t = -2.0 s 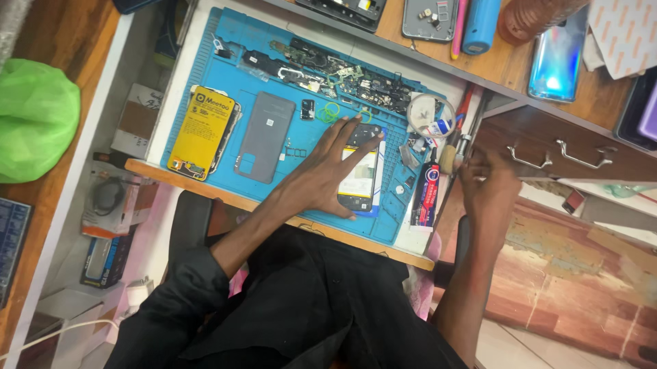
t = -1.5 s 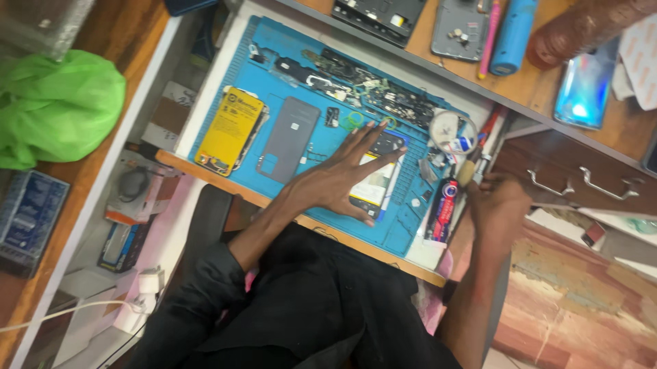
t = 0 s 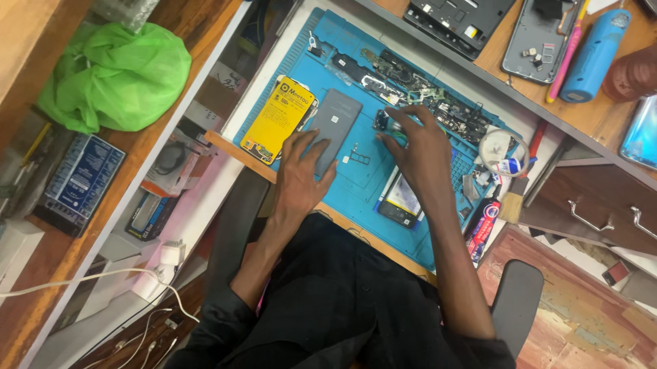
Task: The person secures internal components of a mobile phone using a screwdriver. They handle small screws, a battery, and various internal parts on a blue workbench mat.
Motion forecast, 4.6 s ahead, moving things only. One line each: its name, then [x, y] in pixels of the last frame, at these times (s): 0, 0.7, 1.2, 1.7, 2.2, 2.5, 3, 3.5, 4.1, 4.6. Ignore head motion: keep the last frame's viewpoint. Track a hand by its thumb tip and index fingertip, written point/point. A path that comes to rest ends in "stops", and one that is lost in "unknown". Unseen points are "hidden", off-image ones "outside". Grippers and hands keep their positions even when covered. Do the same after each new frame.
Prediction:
left hand: [334, 164]/[326, 142] [336, 165]/[329, 144] [337, 165]/[330, 145] [337, 164]/[330, 144] [346, 163]/[342, 146] [354, 160]/[352, 140] [371, 157]/[361, 132] [371, 150]/[364, 142] [367, 149]/[363, 141] [364, 146]/[364, 139]
right hand: [385, 137]/[390, 113] [390, 124]/[399, 98] [392, 113]/[409, 84] [381, 131]/[396, 100] [388, 129]/[407, 100] [387, 129]/[405, 101] [392, 128]/[417, 101] [391, 128]/[416, 102] [394, 126]/[417, 101] [398, 122]/[426, 97]

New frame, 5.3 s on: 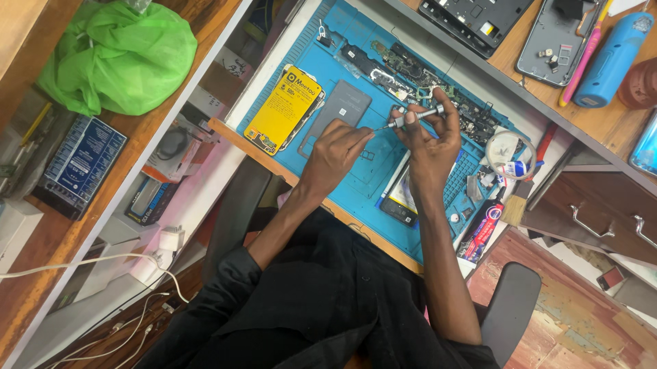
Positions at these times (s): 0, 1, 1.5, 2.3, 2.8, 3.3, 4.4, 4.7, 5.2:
silver precision screwdriver: [415, 117] [414, 116] [477, 115] [498, 177] [492, 176] stops
left hand: [371, 140]/[370, 130] [370, 139]/[370, 129] [365, 137]/[366, 131] [370, 147]/[376, 148] [380, 151]/[376, 150] stops
right hand: [408, 114]/[437, 91] [408, 114]/[438, 88] [470, 115]/[506, 94] [484, 173]/[534, 161] [479, 174]/[527, 162] [480, 178]/[523, 165] [474, 176]/[522, 163] stops

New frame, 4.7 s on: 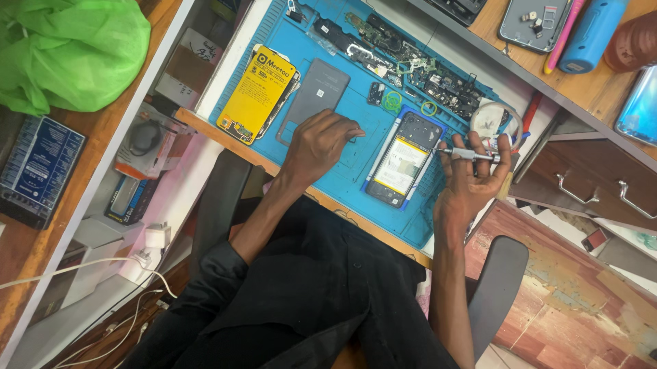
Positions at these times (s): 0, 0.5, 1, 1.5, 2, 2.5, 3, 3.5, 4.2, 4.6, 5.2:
silver precision screwdriver: [471, 155] [472, 155] [473, 155] [475, 152] [470, 151] [468, 151] [468, 150] [470, 150] [469, 152] [469, 151] [445, 150]
right hand: [456, 154]/[504, 139] [456, 153]/[505, 139] [456, 154]/[510, 139] [453, 150]/[515, 142] [448, 147]/[505, 137] [447, 147]/[501, 137] [448, 147]/[503, 137] [449, 146]/[506, 138] [448, 148]/[502, 139] [448, 147]/[502, 138] [442, 154]/[458, 130]

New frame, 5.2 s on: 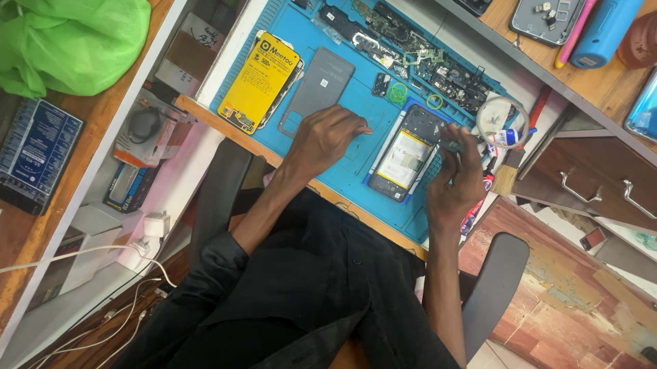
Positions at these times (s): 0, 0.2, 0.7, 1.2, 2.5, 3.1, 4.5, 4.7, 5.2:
silver precision screwdriver: [454, 147] [459, 145] [460, 143] [457, 142] [416, 145] [428, 147] [459, 136] [444, 133] [443, 139]
left hand: [365, 131]/[361, 127] [363, 131]/[361, 127] [363, 131]/[362, 128] [369, 140]/[368, 136] [370, 149]/[371, 141] stops
right hand: [450, 151]/[468, 126] [458, 155]/[471, 126] [459, 155]/[474, 126] [452, 150]/[473, 126] [404, 150]/[459, 127] [415, 151]/[472, 131] [442, 135]/[494, 120] [432, 139]/[465, 115] [435, 142]/[446, 114]

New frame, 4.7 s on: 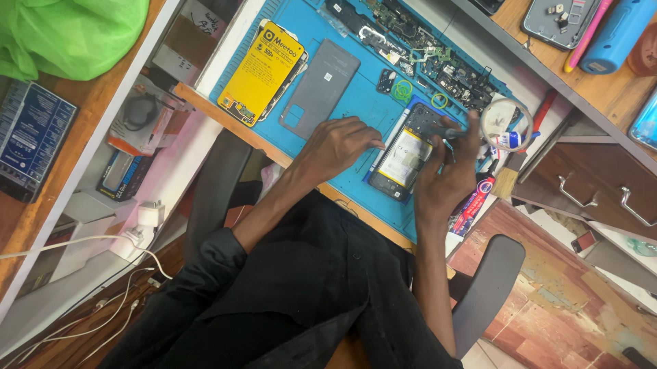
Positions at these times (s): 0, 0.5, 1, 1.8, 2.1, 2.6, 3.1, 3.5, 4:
silver precision screwdriver: [454, 133] [451, 139] [451, 139] [445, 131] [449, 137] [461, 134] [424, 141] [428, 140] [473, 105]
right hand: [440, 138]/[477, 115] [443, 141]/[457, 113] [443, 141]/[458, 113] [446, 140]/[454, 111] [438, 139]/[461, 112] [441, 136]/[494, 114] [409, 147]/[461, 121] [412, 145]/[466, 121] [456, 105]/[520, 87]

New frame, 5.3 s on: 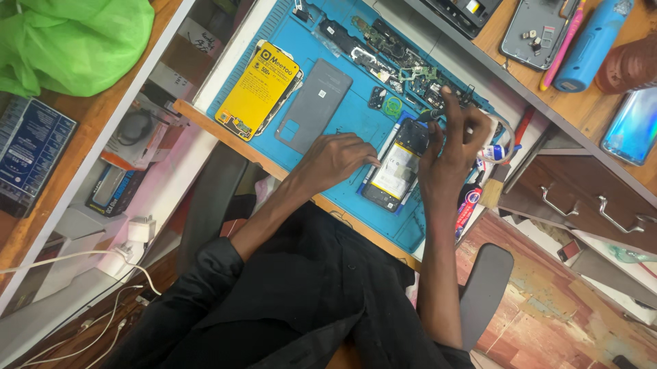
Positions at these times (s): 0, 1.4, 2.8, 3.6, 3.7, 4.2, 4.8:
silver precision screwdriver: [439, 120] [421, 115] [446, 145] [440, 132] [440, 132] [438, 132] [412, 127]
left hand: [371, 161]/[372, 158] [370, 157]/[370, 150] [368, 153]/[371, 149] [374, 157]/[372, 155] [373, 157]/[372, 155] [374, 158]/[372, 155] [374, 176]/[370, 170]
right hand: [437, 128]/[449, 92] [425, 126]/[431, 88] [426, 149]/[490, 130] [417, 133]/[474, 109] [416, 133]/[473, 109] [415, 134]/[468, 109] [416, 143]/[423, 120]

